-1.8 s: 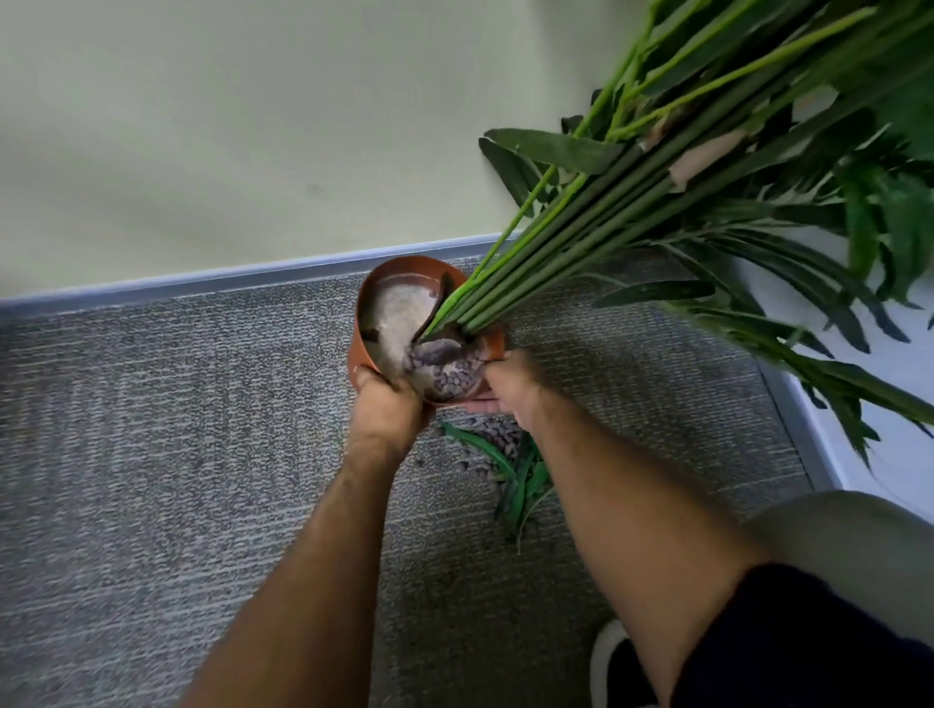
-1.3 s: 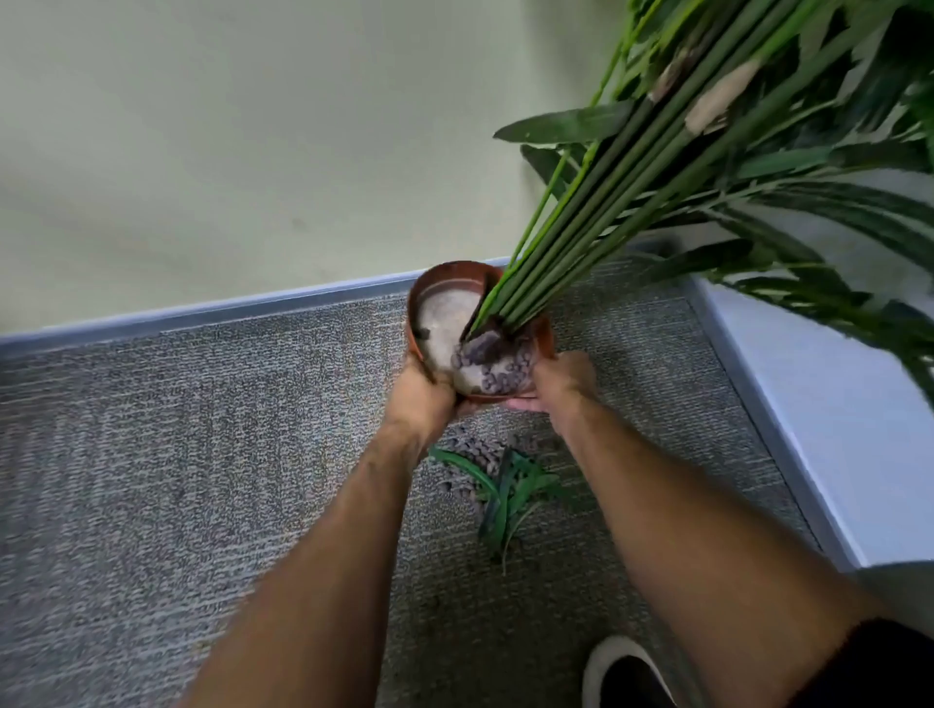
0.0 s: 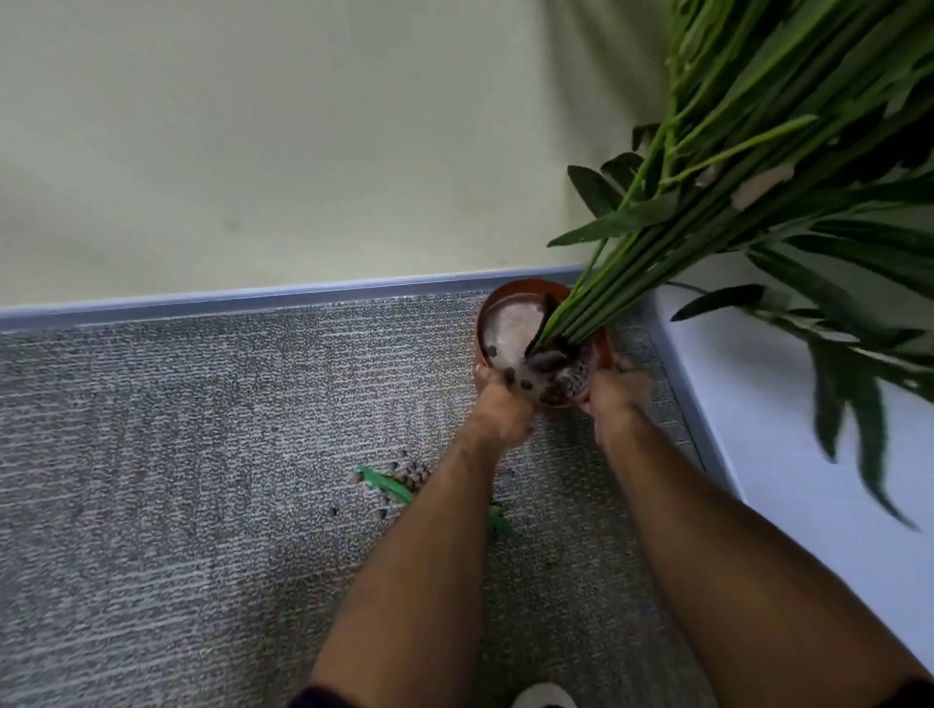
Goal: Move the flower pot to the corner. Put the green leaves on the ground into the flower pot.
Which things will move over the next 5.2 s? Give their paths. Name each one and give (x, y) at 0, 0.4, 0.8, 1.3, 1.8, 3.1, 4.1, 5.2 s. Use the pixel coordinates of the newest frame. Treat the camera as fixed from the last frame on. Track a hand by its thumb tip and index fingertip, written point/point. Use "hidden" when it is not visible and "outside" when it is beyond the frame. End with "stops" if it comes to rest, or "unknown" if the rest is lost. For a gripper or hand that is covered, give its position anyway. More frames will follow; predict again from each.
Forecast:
bunch of green leaves: (498, 520) (498, 520) (498, 520) (447, 518) (448, 513) (499, 360) hidden (486, 372)
green leaf: (387, 483) (387, 483) (387, 483) (377, 494) (366, 497) (412, 441) (480, 345) (506, 351)
left hand: (540, 399)/(505, 373) (527, 411)/(507, 389) (425, 421)/(410, 391) (436, 542)/(420, 488) (407, 545)/(411, 527) (434, 471)/(412, 439) (503, 391)/(496, 358) (430, 493)/(428, 489)
right hand: (591, 358)/(587, 354) (590, 367)/(592, 347) (592, 382)/(592, 378) (446, 527)/(477, 534) (454, 541)/(478, 524) (542, 373)/(535, 371) (489, 354)/(494, 340) (537, 384)/(527, 359)

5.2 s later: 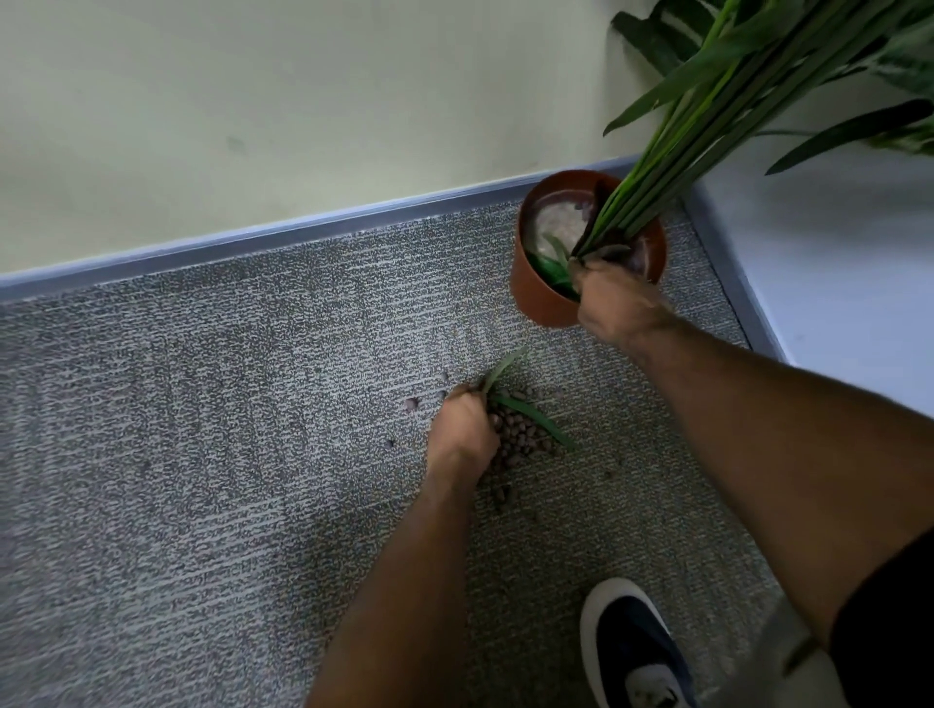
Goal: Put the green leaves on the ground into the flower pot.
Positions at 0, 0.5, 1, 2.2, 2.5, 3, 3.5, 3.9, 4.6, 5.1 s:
thin pale green leaf: (501, 371) (525, 336) (500, 296) hidden hidden hidden hidden hidden hidden hidden
dark green leaf: (534, 416) (534, 416) (534, 416) (545, 449) (547, 407) (550, 329) (585, 292) (590, 305) (576, 275) (601, 283)
left hand: (485, 415)/(481, 413) (481, 382)/(482, 359) (473, 300)/(483, 288) (524, 445)/(530, 408) (522, 382)/(534, 357) (502, 298)/(508, 282) (571, 367)/(571, 307) (573, 372)/(566, 305) (571, 349)/(571, 274) (503, 411)/(460, 366)
right hand: (589, 291)/(574, 267) (573, 283)/(584, 278) (523, 296)/(516, 275) (599, 293)/(605, 272) (576, 271)/(570, 251) (532, 318)/(522, 289) (599, 289)/(599, 285) (569, 298)/(573, 288) (592, 301)/(578, 311) (578, 363)/(588, 365)

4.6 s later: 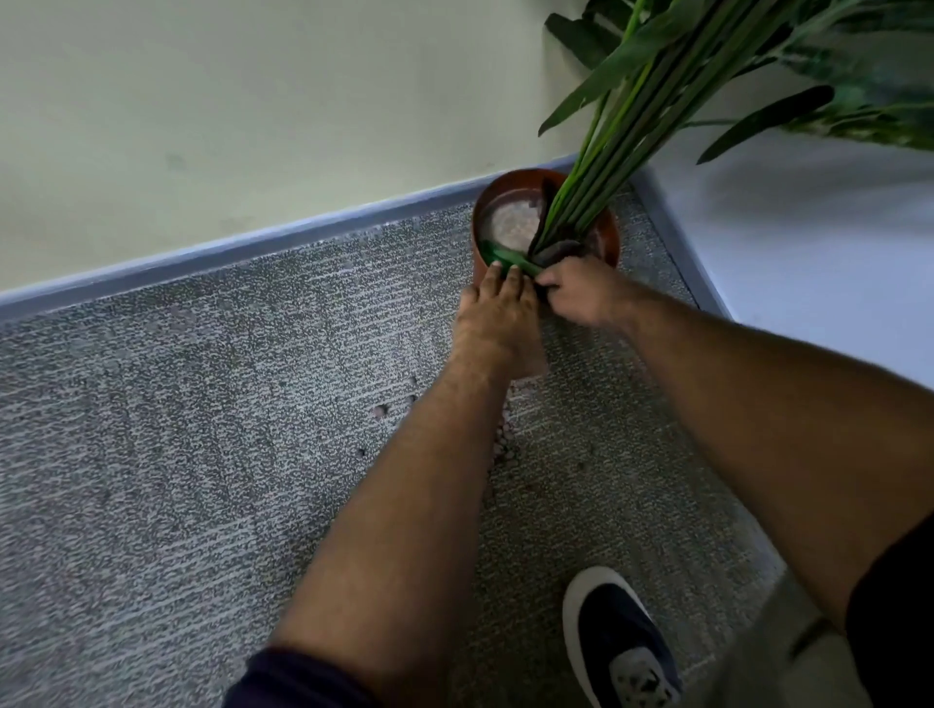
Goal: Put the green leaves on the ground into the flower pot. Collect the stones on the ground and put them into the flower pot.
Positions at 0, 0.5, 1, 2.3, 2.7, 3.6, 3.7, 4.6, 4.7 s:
dark green leaf: (533, 270) (557, 277) (557, 277) (557, 277) (557, 277) hidden hidden hidden hidden
handful of brown pebbles: hidden hidden hidden (484, 461) (482, 466) (554, 254) (551, 273) hidden hidden
handful of brown pebbles: hidden hidden hidden (451, 466) (447, 468) (430, 422) (445, 382) (517, 271) (524, 260)
left hand: (531, 344)/(526, 269) (470, 410)/(424, 369) (435, 541)/(395, 524) (448, 470)/(451, 469) (457, 478)/(455, 475) (447, 409)/(444, 399) (469, 374)/(458, 363) (540, 264)/(542, 230) (527, 267)/(533, 245)
right hand: (549, 295)/(538, 306) (540, 357)/(551, 358) (580, 452)/(595, 443) (490, 468)/(484, 448) (484, 468)/(482, 457) (529, 262)/(537, 242) (536, 277)/(538, 264) (544, 297)/(540, 283) (545, 301)/(537, 280)

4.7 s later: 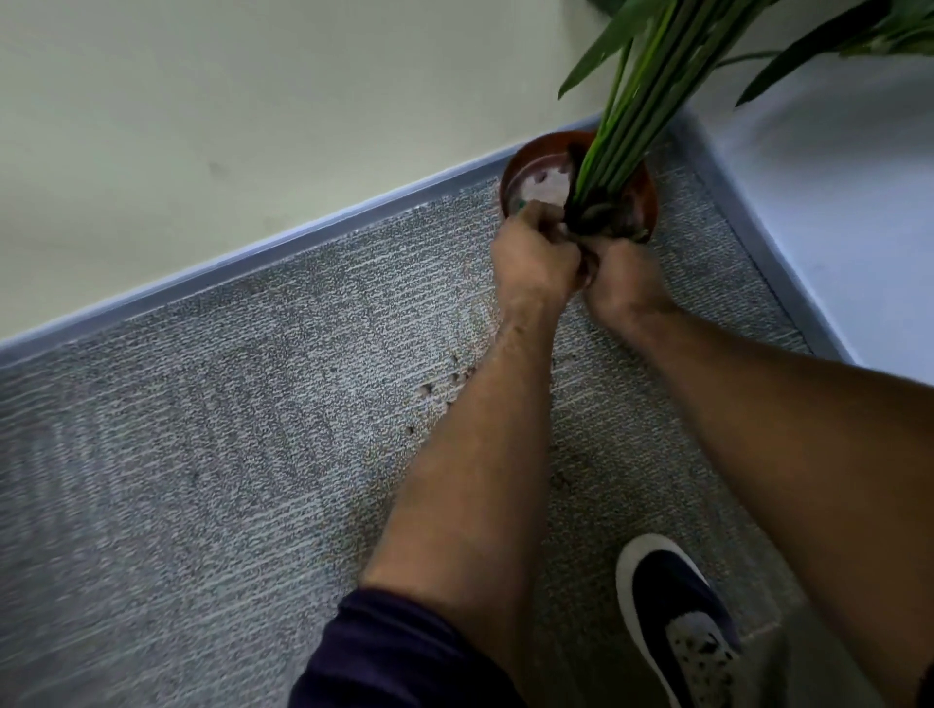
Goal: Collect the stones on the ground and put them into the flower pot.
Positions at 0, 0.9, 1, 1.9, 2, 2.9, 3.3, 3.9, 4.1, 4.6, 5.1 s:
handful of brown pebbles: hidden (506, 399) (509, 400) (514, 394) (510, 398) (511, 359) (556, 227) (568, 253) hidden hidden hidden
handful of brown pebbles: hidden hidden hidden hidden hidden (456, 424) (460, 426) (491, 310) (535, 231) hidden hidden
left hand: (559, 238)/(563, 214) (454, 445)/(457, 411) (455, 443)/(457, 411) (455, 450)/(451, 430) (446, 445)/(436, 415) (459, 451)/(448, 416) (459, 447)/(460, 422) (515, 291)/(515, 284) (546, 229)/(550, 217) (483, 326)/(451, 299) (427, 428)/(427, 397)
right hand: (580, 271)/(571, 250) (507, 423)/(498, 370) (511, 425)/(498, 388) (517, 407)/(513, 390) (515, 406)/(510, 396) (500, 354)/(499, 347) (549, 228)/(545, 214) (579, 254)/(568, 248) (582, 258)/(575, 247) (563, 302)/(566, 256) (498, 473)/(535, 408)

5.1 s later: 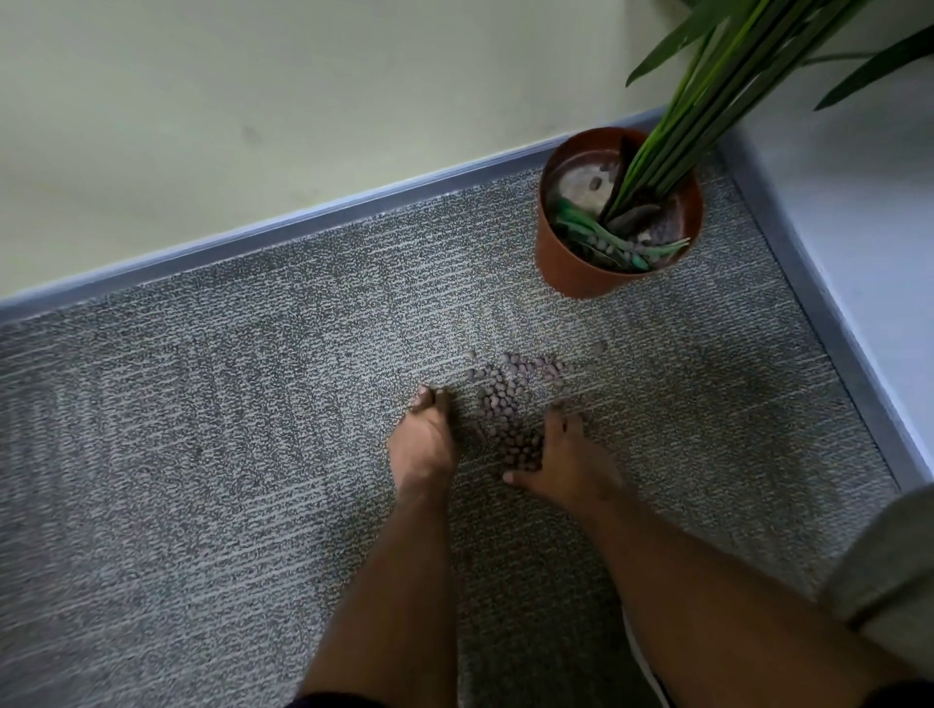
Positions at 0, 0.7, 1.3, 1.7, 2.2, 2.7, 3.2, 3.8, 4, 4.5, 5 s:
handful of brown pebbles: (525, 450) (515, 455) (555, 367) (607, 220) (610, 260) hidden hidden hidden hidden hidden hidden
handful of brown pebbles: hidden (435, 422) (493, 400) (496, 403) (492, 406) (520, 305) (600, 227) hidden hidden hidden hidden
handful of brown pebbles: hidden hidden hidden hidden hidden hidden hidden (543, 380) (555, 378) (549, 383) (552, 405)
left hand: (441, 422)/(442, 390) (422, 441)/(432, 415) (500, 435)/(512, 405) (501, 434)/(513, 410) (497, 428)/(503, 423) (551, 310)/(546, 299) (607, 225)/(598, 219) (491, 435)/(482, 407) (498, 443)/(496, 415) (492, 450)/(503, 444) (493, 440)/(495, 433)
right hand: (511, 475)/(553, 411) (523, 458)/(515, 452) (535, 366)/(542, 347) (584, 216)/(594, 194) (607, 252)/(602, 243) (626, 293)/(633, 267) (595, 343)/(586, 341) (544, 421)/(532, 373) (546, 418)/(547, 378) (559, 400)/(546, 394) (552, 405)/(546, 410)

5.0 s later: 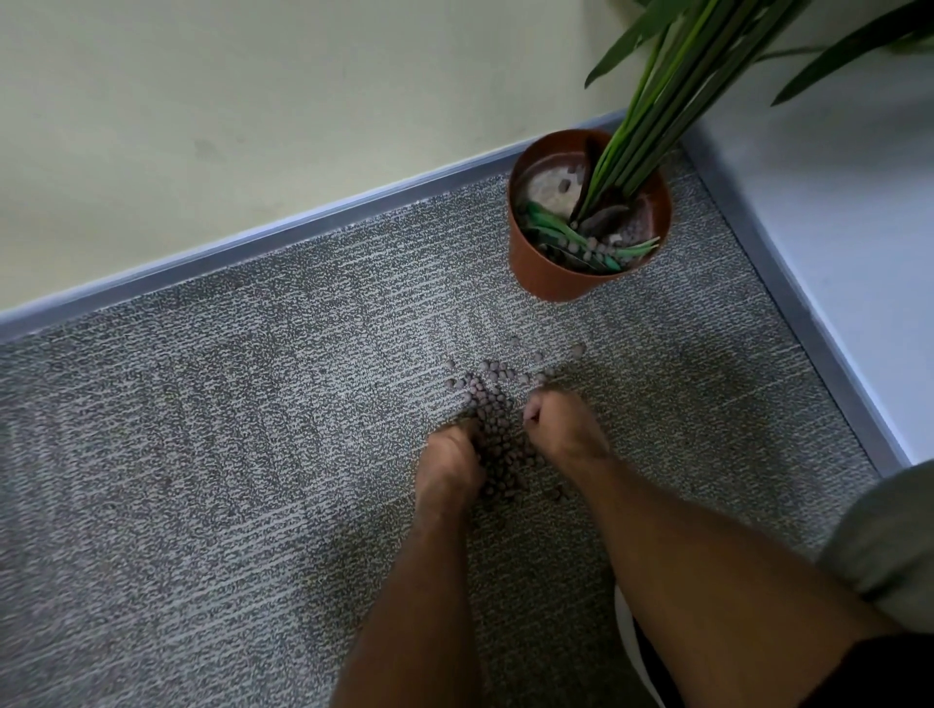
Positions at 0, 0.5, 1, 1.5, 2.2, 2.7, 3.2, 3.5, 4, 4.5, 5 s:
handful of brown pebbles: (534, 412) (597, 240) hidden hidden hidden hidden hidden hidden hidden hidden hidden
handful of brown pebbles: (476, 438) (481, 432) (531, 271) hidden hidden hidden hidden hidden hidden hidden hidden
handful of brown pebbles: hidden hidden hidden (526, 456) (517, 452) (526, 407) (598, 239) (617, 256) (606, 260) (599, 245) hidden
handful of brown pebbles: hidden hidden hidden hidden (486, 442) (482, 444) (483, 444) (479, 434) (520, 313) (530, 256) hidden
left hand: (476, 451)/(478, 443) (483, 459)/(492, 448) (550, 274)/(554, 256) (515, 309)/(520, 299) (505, 465)/(490, 436) (495, 481)/(490, 464) (494, 486)/(488, 459) (481, 471)/(491, 457) (551, 318)/(557, 300) (541, 264)/(547, 239) (494, 450)/(489, 404)
right hand: (534, 411)/(529, 417) (575, 225)/(581, 213) (616, 284)/(637, 271) (525, 425)/(549, 421) (516, 463)/(515, 462) (503, 409)/(505, 403) (569, 225)/(578, 224) (597, 243)/(604, 240) (589, 253)/(595, 245) (614, 240)/(612, 238) (523, 329)/(527, 322)

